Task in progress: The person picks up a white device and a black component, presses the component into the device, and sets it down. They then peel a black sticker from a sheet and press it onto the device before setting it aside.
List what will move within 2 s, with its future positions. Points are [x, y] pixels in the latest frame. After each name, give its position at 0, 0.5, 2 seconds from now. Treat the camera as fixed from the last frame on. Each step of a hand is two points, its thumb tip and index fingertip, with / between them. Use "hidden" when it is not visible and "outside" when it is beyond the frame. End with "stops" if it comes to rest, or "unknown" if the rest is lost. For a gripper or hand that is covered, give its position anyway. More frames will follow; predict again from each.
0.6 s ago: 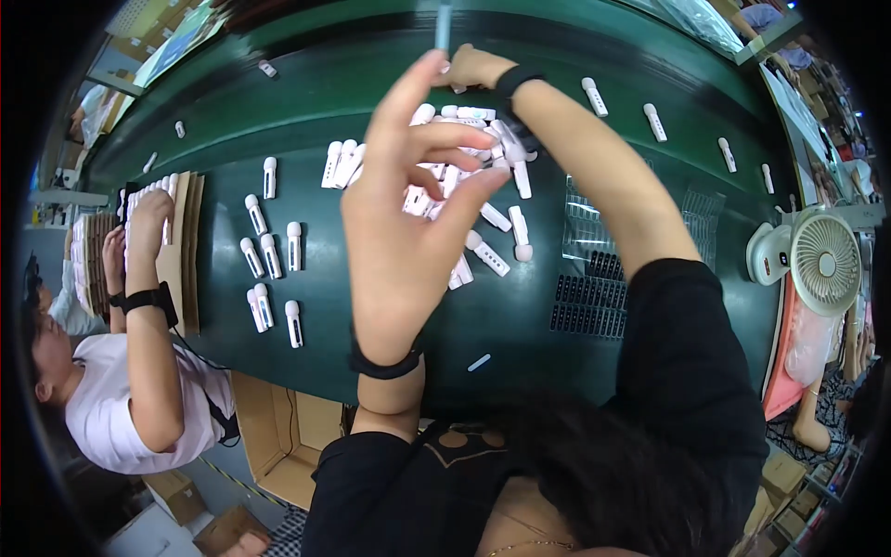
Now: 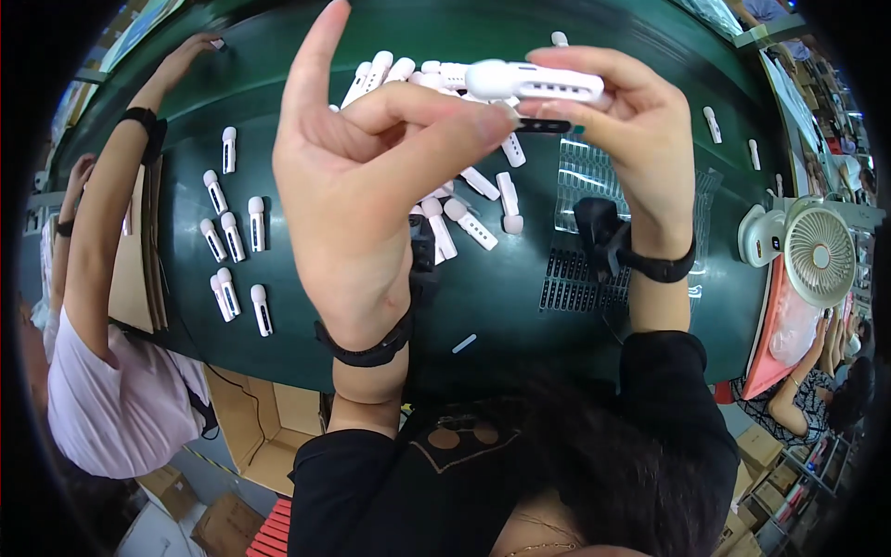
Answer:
white wand-shaped device: [535, 81] [545, 128] [495, 115]
black button-panel sticker: [543, 125] [564, 140] hidden
left hand: [455, 137]/[357, 38] [476, 156]/[392, 60] [489, 109]/[422, 32]
right hand: [552, 92]/[539, 53] [551, 146]/[549, 95] [521, 120]/[500, 87]

